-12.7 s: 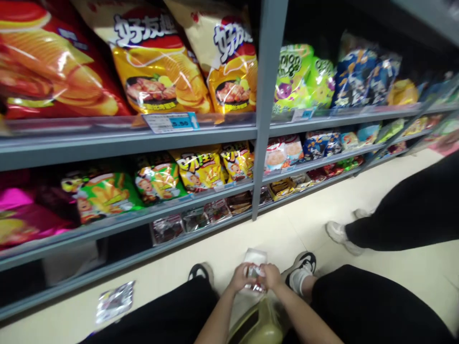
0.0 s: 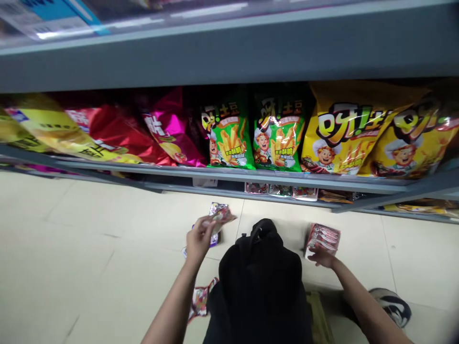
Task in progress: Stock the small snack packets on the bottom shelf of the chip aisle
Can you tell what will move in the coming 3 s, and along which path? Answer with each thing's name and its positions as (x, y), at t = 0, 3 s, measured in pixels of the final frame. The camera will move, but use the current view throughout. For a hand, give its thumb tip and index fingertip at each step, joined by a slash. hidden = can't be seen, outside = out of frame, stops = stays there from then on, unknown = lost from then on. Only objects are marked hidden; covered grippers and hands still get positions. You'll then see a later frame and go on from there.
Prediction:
left hand: (217, 223)/(213, 220) (219, 232)/(224, 227)

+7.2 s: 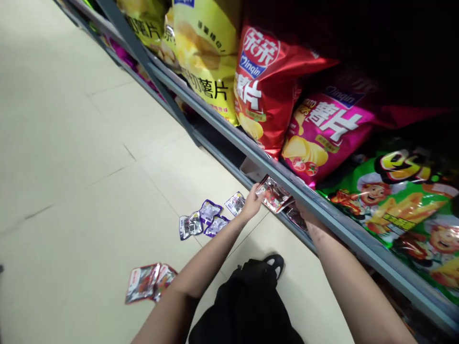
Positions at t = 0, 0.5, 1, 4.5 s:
white display box: (252, 169) (252, 169) (248, 162) outside
silver snack packet: (235, 203) (235, 203) (235, 203) (296, 268)
left hand: (265, 191)/(263, 184) (269, 196)/(273, 192) (259, 175)/(260, 172) (290, 273)/(290, 253)

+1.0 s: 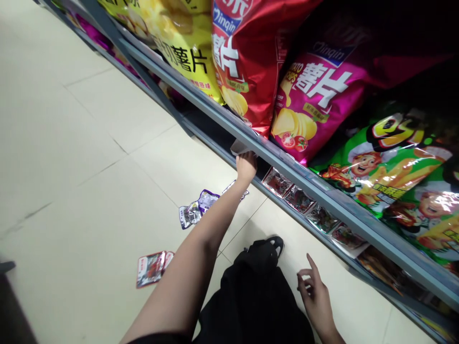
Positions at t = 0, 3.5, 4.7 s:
white display box: (242, 148) (328, 320) (320, 314)
silver snack packet: (234, 189) (292, 246) (340, 317)
left hand: (254, 161)/(255, 158) (287, 251)/(287, 234) (227, 224)/(222, 216)
right hand: (299, 278)/(307, 257) (324, 308)/(325, 302) (336, 310)/(338, 317)

